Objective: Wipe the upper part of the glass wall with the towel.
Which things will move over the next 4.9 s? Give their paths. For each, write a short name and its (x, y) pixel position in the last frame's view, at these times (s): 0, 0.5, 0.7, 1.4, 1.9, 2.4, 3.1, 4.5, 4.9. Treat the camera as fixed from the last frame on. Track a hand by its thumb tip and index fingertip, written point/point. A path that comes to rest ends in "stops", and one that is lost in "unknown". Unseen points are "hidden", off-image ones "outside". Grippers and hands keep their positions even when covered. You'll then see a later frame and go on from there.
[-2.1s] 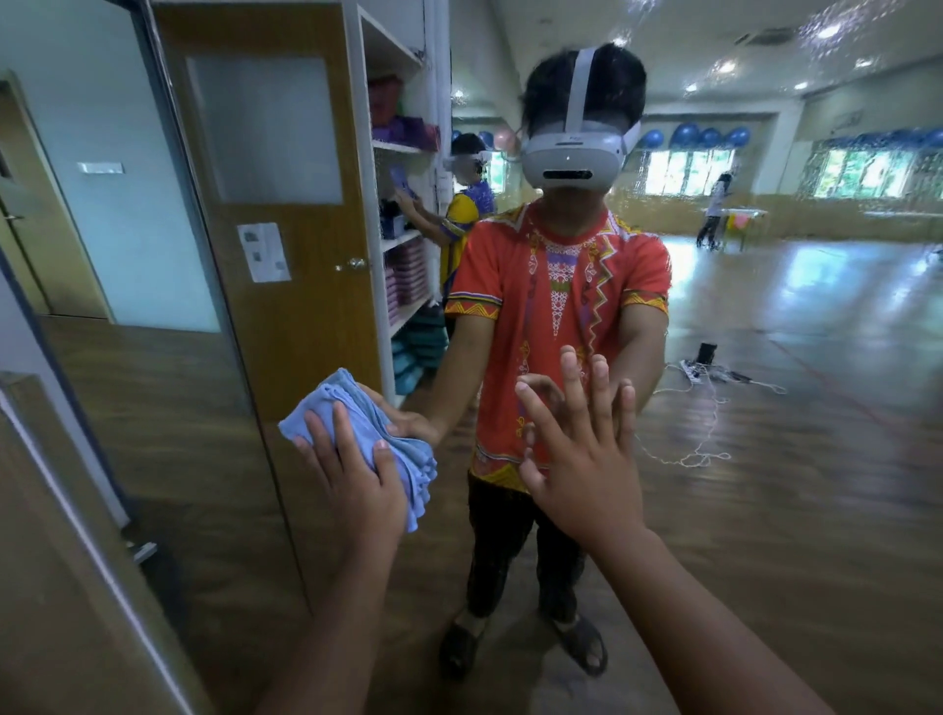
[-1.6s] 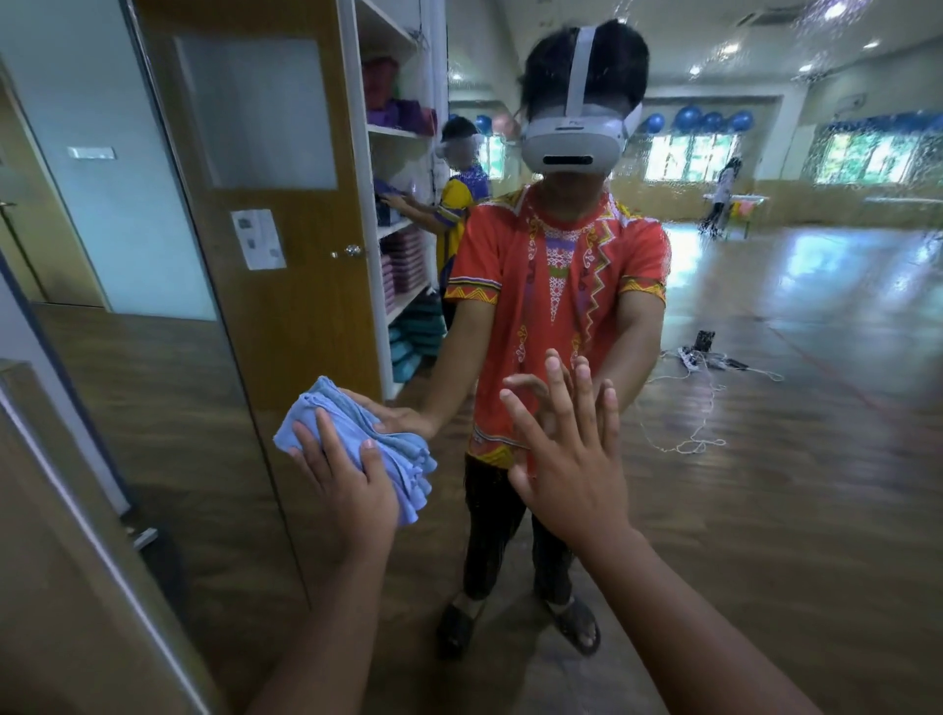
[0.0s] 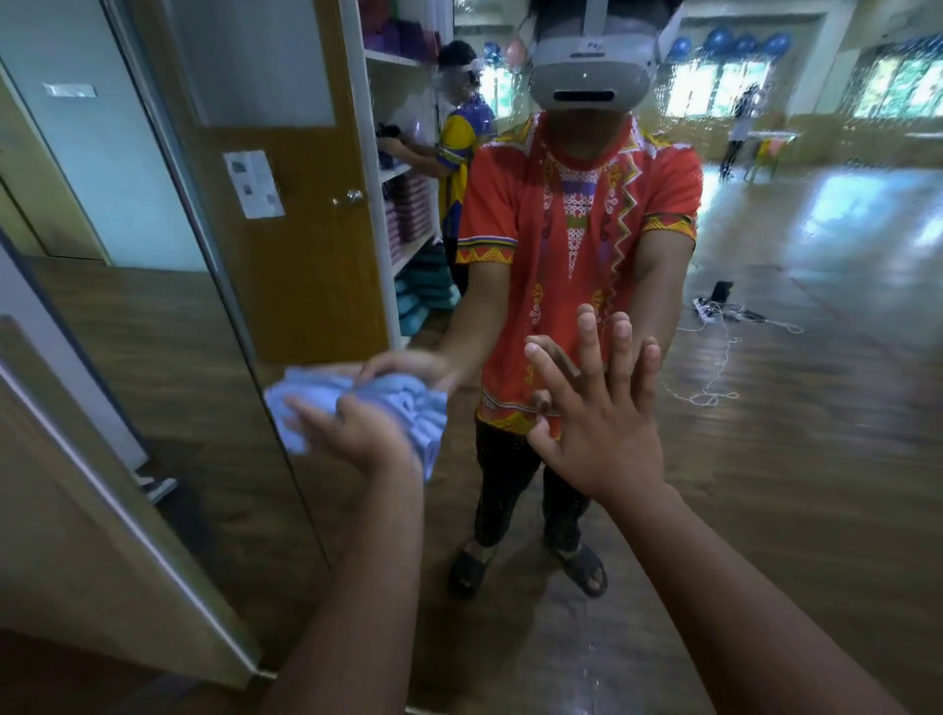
light blue towel: (355, 423) (349, 500) (376, 511) (419, 412) (414, 470) (387, 454) (456, 393) (469, 510) (491, 512)
left hand: (339, 393)/(287, 387) (339, 482)/(316, 485) (348, 504)/(332, 502) (433, 416)/(377, 399) (389, 455)/(370, 465) (402, 464)/(354, 450) (453, 383)/(387, 367) (451, 494)/(424, 489) (471, 490)/(438, 488)
right hand: (545, 411)/(538, 334) (549, 411)/(540, 336) (549, 411)/(540, 335) (586, 433)/(571, 357) (577, 427)/(571, 353) (575, 427)/(570, 355) (620, 417)/(614, 353) (635, 421)/(644, 351) (641, 420)/(649, 348)

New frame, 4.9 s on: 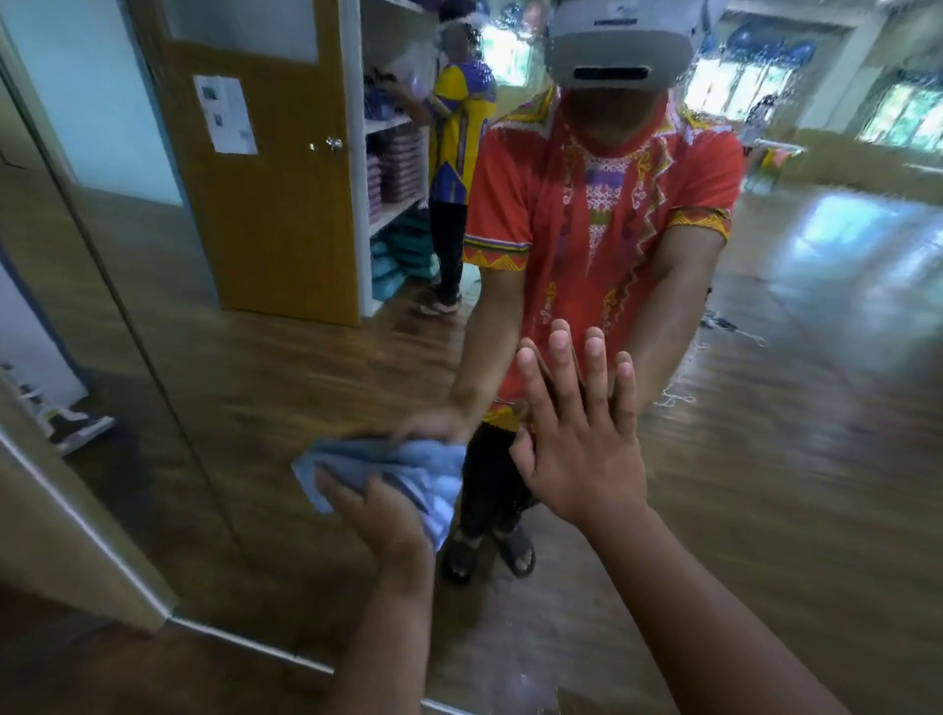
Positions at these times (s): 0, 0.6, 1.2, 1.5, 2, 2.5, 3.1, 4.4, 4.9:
light blue towel: (379, 489) (409, 323) (460, 422) (457, 536) (454, 423) (456, 520) (606, 358) (526, 578) (594, 442)
left hand: (357, 465)/(328, 459) (440, 305)/(360, 264) (483, 434)/(426, 407) (430, 520)/(407, 518) (474, 446)/(418, 414) (456, 492)/(421, 488) (626, 385)/(569, 329) (518, 567)/(482, 563) (616, 445)/(543, 398)
right hand: (528, 414)/(537, 339) (598, 456)/(610, 378) (648, 458)/(677, 387) (647, 458)/(675, 388) (649, 456)/(677, 388) (655, 460)/(675, 389) (757, 501)/(788, 430) (740, 495)/(777, 429) (750, 501)/(772, 430)

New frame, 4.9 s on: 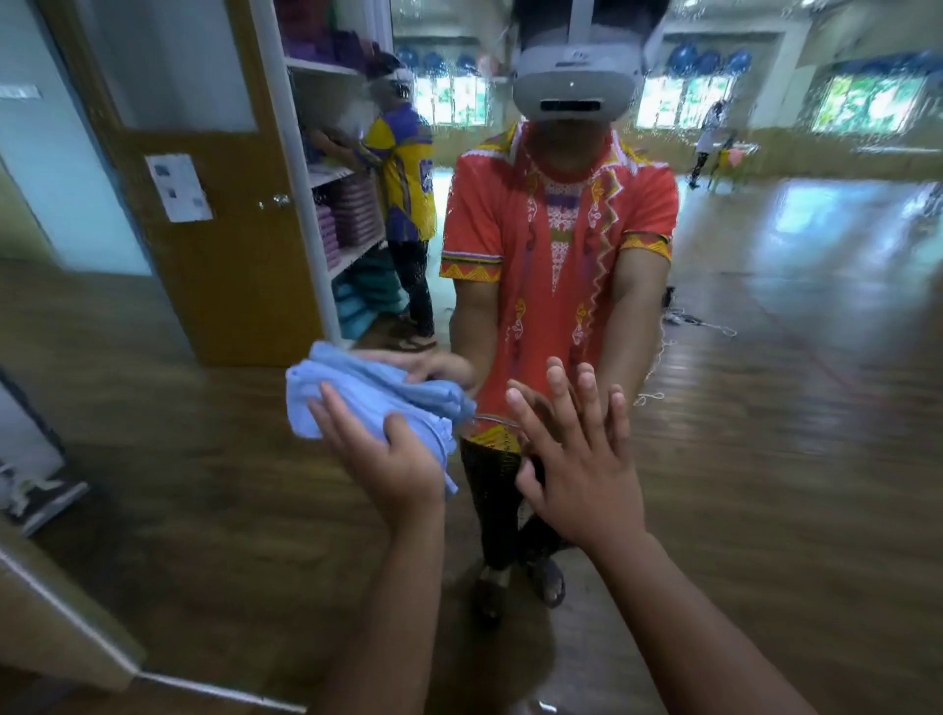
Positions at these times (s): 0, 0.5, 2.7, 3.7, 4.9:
light blue towel: (373, 414) (393, 355) (462, 519) (578, 493) (558, 560)
left hand: (389, 414)/(324, 382) (431, 376)/(365, 324) (452, 506)/(414, 506) (584, 485)/(527, 473) (536, 546)/(508, 534)
right hand: (534, 452)/(518, 385) (622, 468)/(614, 395) (653, 464)/(663, 403) (716, 476)/(728, 412) (719, 480)/(731, 414)

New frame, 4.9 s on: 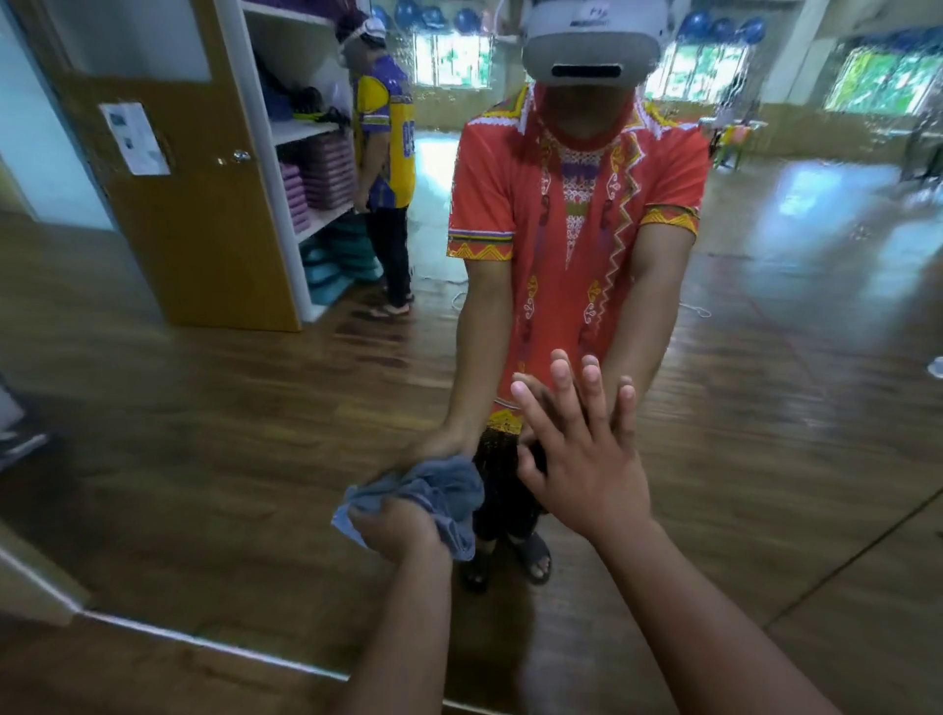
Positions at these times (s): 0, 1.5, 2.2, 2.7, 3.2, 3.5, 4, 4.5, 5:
light blue towel: (408, 513) (451, 507) (482, 470) (507, 440) (613, 433) (530, 528) (591, 455) (518, 548) (702, 332)
left hand: (383, 499)/(366, 488) (473, 520)/(511, 510) unknown
right hand: (528, 439)/(525, 375) (615, 461)/(628, 395) (611, 459)/(626, 396) (637, 474)/(642, 408) (719, 479)/(740, 413) (721, 478)/(736, 413) (715, 477)/(740, 411) (720, 480)/(736, 416) (781, 493)/(809, 418)

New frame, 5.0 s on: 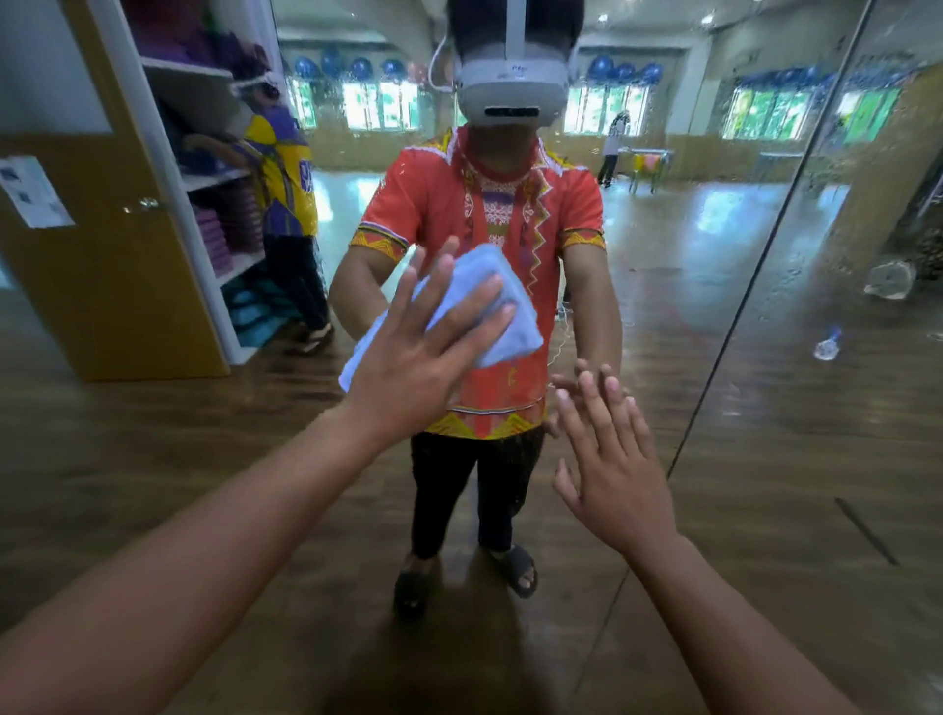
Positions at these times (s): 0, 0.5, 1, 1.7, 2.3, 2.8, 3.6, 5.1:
light blue towel: (446, 321) (476, 499) (507, 376) (440, 544) (586, 270) (537, 492) (619, 413) (586, 515)
left hand: (457, 331)/(493, 294) (488, 522)/(523, 508) (515, 387)/(556, 355) (443, 563)/(484, 552) (576, 279)/(638, 232) (561, 503)/(601, 497) (651, 427)/(690, 415) (610, 541)/(639, 526)
right hand: (570, 456)/(568, 387) (593, 456)/(614, 384) (589, 457)/(611, 384) (605, 464)/(614, 387) (685, 479)/(721, 386) (695, 465)/(722, 385) (694, 472)/(734, 384) (693, 460)/(725, 386)

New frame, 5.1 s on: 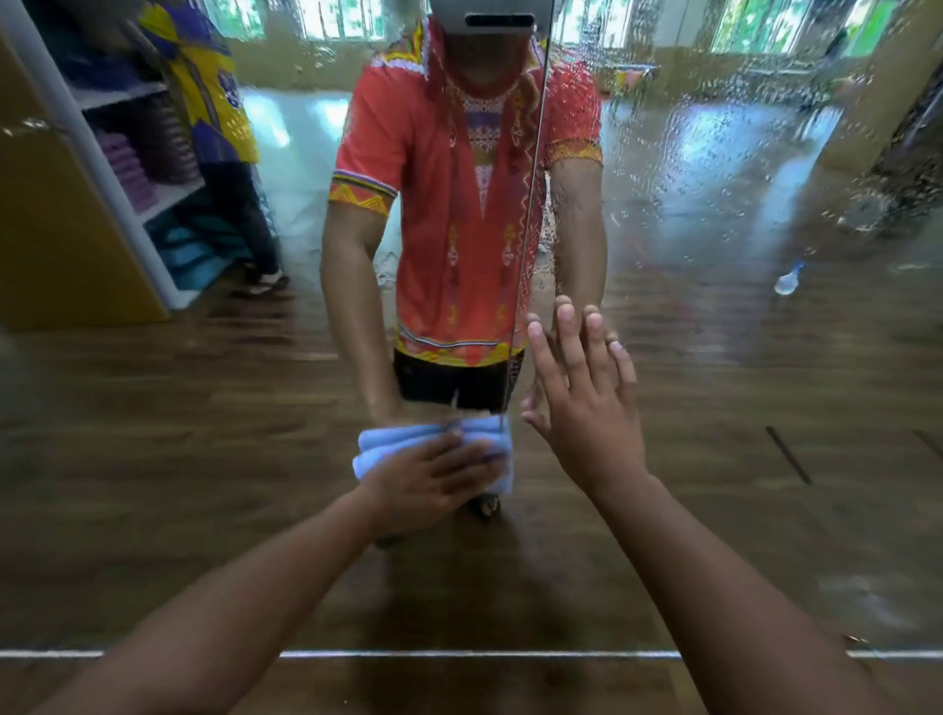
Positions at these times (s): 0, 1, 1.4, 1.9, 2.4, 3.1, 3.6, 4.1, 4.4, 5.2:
light blue towel: (435, 458) (411, 209) (418, 168) outside (190, 55) (378, 116) outside outside outside (62, 184)
left hand: (457, 484)/(489, 468) (394, 197)/(461, 133) (457, 208)/(490, 125) (412, 31)/outside (215, 34)/outside (407, 156)/(400, 11) outside outside outside (101, 220)/(40, 105)
right hand: (532, 401)/(545, 321) (533, 323)/(554, 248) (534, 299)/(562, 210) (543, 300)/(561, 209) (553, 163)/(597, 37) (562, 127)/outside (411, 122)/outside (317, 173)/(294, 47) (312, 175)/(298, 45) (297, 195)/(288, 80)

